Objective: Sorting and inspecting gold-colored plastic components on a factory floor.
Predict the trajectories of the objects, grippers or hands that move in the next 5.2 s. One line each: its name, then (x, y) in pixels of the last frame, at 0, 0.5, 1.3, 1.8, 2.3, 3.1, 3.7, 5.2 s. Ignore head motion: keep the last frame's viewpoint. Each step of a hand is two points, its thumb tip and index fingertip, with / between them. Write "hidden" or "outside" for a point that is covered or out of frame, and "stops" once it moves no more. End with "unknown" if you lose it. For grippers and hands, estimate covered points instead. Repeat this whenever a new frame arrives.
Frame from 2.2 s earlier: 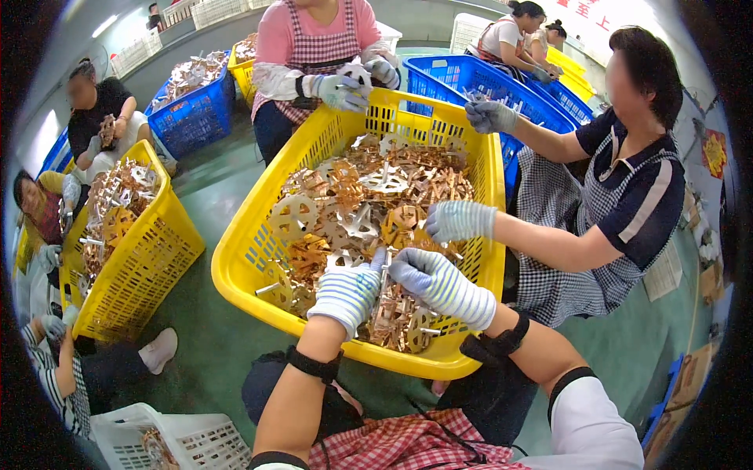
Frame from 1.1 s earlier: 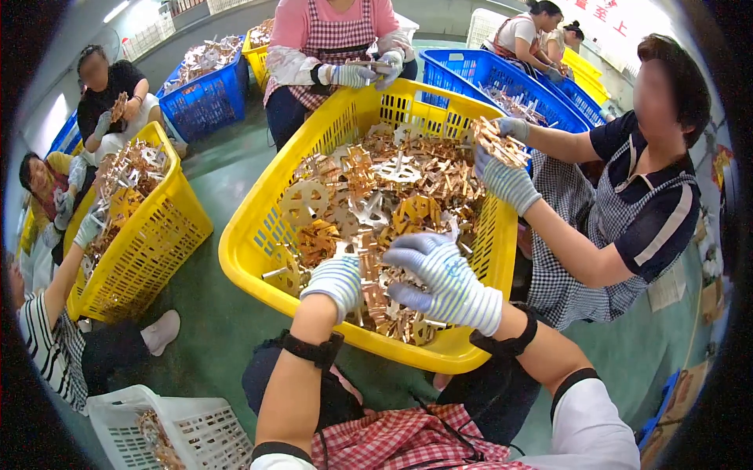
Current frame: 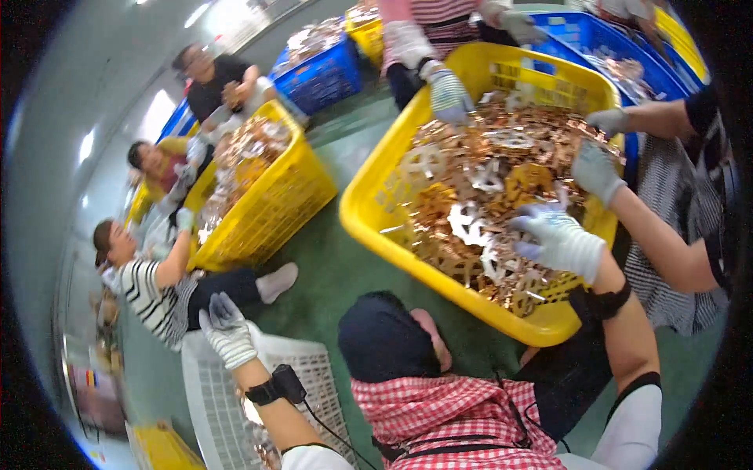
round gold plastic wheel frame: hidden hidden (502, 216) (512, 215) (512, 232) (496, 231) (509, 236) (501, 244)
left hand: (205, 305)/(214, 296) (435, 205)/(424, 204) (477, 206)/(484, 190) (498, 233)/(511, 213) (516, 250)/(516, 215) (487, 235)/(493, 201) (502, 247)/(514, 195) (486, 246)/(508, 208)
right hand: (524, 249)/(520, 228) (517, 253)/(521, 235) (525, 204)/(525, 175) (541, 183)/(533, 182) (532, 194)/(533, 206) (538, 195)/(529, 192) (528, 202)/(534, 203) (521, 220)/(527, 216)

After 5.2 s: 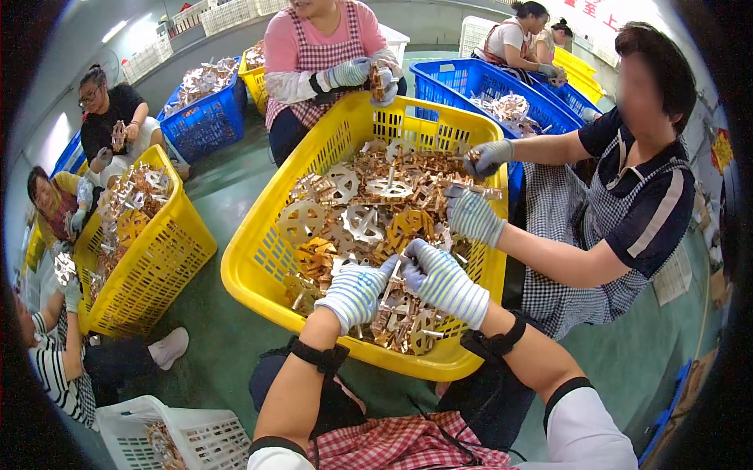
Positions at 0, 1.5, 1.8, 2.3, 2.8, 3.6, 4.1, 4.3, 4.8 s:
round gold plastic wheel frame: (388, 291) (383, 294) (386, 294) (381, 288) (345, 272) (402, 289) (408, 308) (398, 304) (395, 291)
left hand: (372, 295)/(390, 256) (371, 294)/(381, 256) (373, 298)/(381, 261) (368, 295)/(373, 261) (368, 279)/(364, 254) (386, 297)/(386, 260) (417, 330)/(429, 289) (404, 316)/(399, 264) (384, 304)/(392, 247)
right hand: (405, 266)/(410, 262) (393, 276)/(394, 283) (399, 282)/(398, 282) (377, 305)/(378, 299) (398, 277)/(390, 266) (421, 237)/(405, 227) (435, 233)/(427, 232) (421, 252)/(420, 256) (412, 252)/(414, 261)

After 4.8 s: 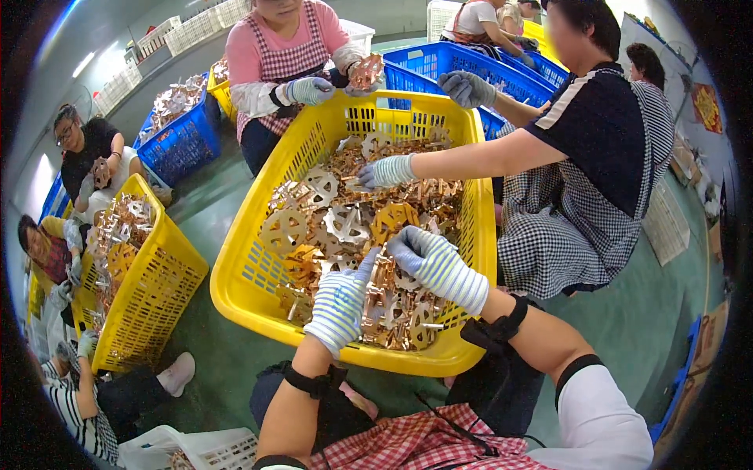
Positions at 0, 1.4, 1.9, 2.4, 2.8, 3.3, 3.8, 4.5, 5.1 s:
round gold plastic wheel frame: (380, 288) (373, 281) (374, 283) (334, 263) (368, 280) (361, 278) (323, 237) (131, 417) hidden
left hand: (372, 302)/(371, 245) (357, 288)/(366, 239) (360, 289)/(369, 244) (330, 284)/(329, 237) (357, 291)/(362, 243) (346, 282)/(347, 236) (311, 256)/(310, 243) (133, 425)/(133, 418) (306, 236)/(315, 224)
right hand: (391, 246)/(395, 255) (386, 259)/(386, 262) (385, 259)/(391, 258) (401, 263)/(402, 255) (373, 280)/(376, 285) (378, 281)/(382, 279) (394, 285)/(398, 274) (403, 271)/(411, 274) (417, 261)/(407, 280)

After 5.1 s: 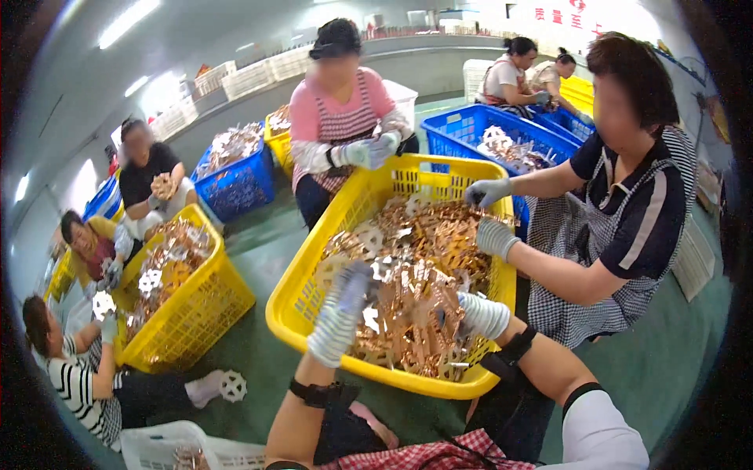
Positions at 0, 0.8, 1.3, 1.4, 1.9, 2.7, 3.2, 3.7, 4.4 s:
round gold plastic wheel frame: (424, 311) (418, 295) (411, 306) (410, 307) (404, 297) (422, 282) (403, 304) (428, 273) (405, 267)
left hand: (362, 275)/(369, 267) (401, 279)/(398, 277) (394, 281)/(391, 287) (393, 279)/(390, 285) (371, 271)/(379, 279) (377, 268)/(383, 274) (368, 270)/(378, 284) (383, 274)/(385, 269) (388, 286)/(388, 286)
right hand: (444, 300)/(435, 314) (423, 309)/(420, 290) (413, 328)/(408, 300) (412, 326)/(405, 302) (419, 319)/(415, 286) (436, 300)/(429, 284) (418, 315)/(410, 288) (435, 294)/(430, 279) (413, 317)/(413, 283)

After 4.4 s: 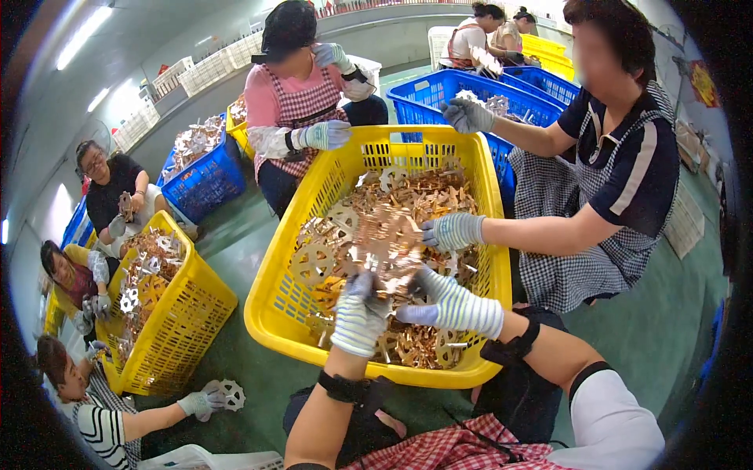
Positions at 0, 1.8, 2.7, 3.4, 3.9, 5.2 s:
round gold plastic wheel frame: (387, 249) (392, 276) (397, 267) (399, 271) (407, 268) (225, 355)
left hand: (371, 273)/(371, 273) (346, 253)/(356, 258) (351, 251)/(361, 257) (370, 252)/(376, 258) (385, 262)/(385, 262) (255, 376)/(238, 362)
right hand: (403, 306)/(398, 267) (408, 299)/(395, 274) (407, 292)/(405, 277) (412, 295)/(405, 279) (406, 288)/(408, 276) (429, 263)/(408, 265)

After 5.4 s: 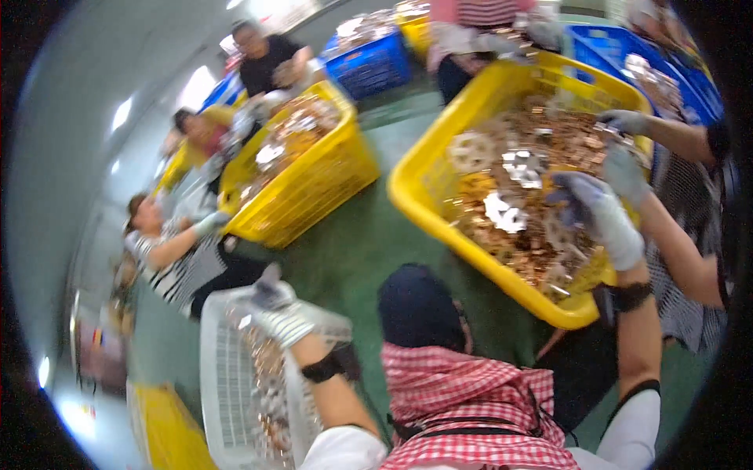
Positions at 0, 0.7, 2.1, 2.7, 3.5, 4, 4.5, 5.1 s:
round gold plastic wheel frame: hidden hidden (551, 192) (545, 204) (547, 207) (535, 206) stops
left hand: (249, 286)/(258, 275) (535, 180)/(529, 190) (542, 218)/(556, 191) (541, 224)/(551, 218) (532, 221)/(544, 202) (536, 208)/(539, 188) (520, 215)/(542, 166) (531, 216)/(538, 172)
right hand: (578, 180)/(558, 182) (597, 153)/(580, 154) (584, 175)/(583, 157) (590, 174)/(581, 159) (570, 186)/(565, 171) (575, 188)/(573, 178) (549, 210)/(552, 211) (568, 189)/(560, 184)

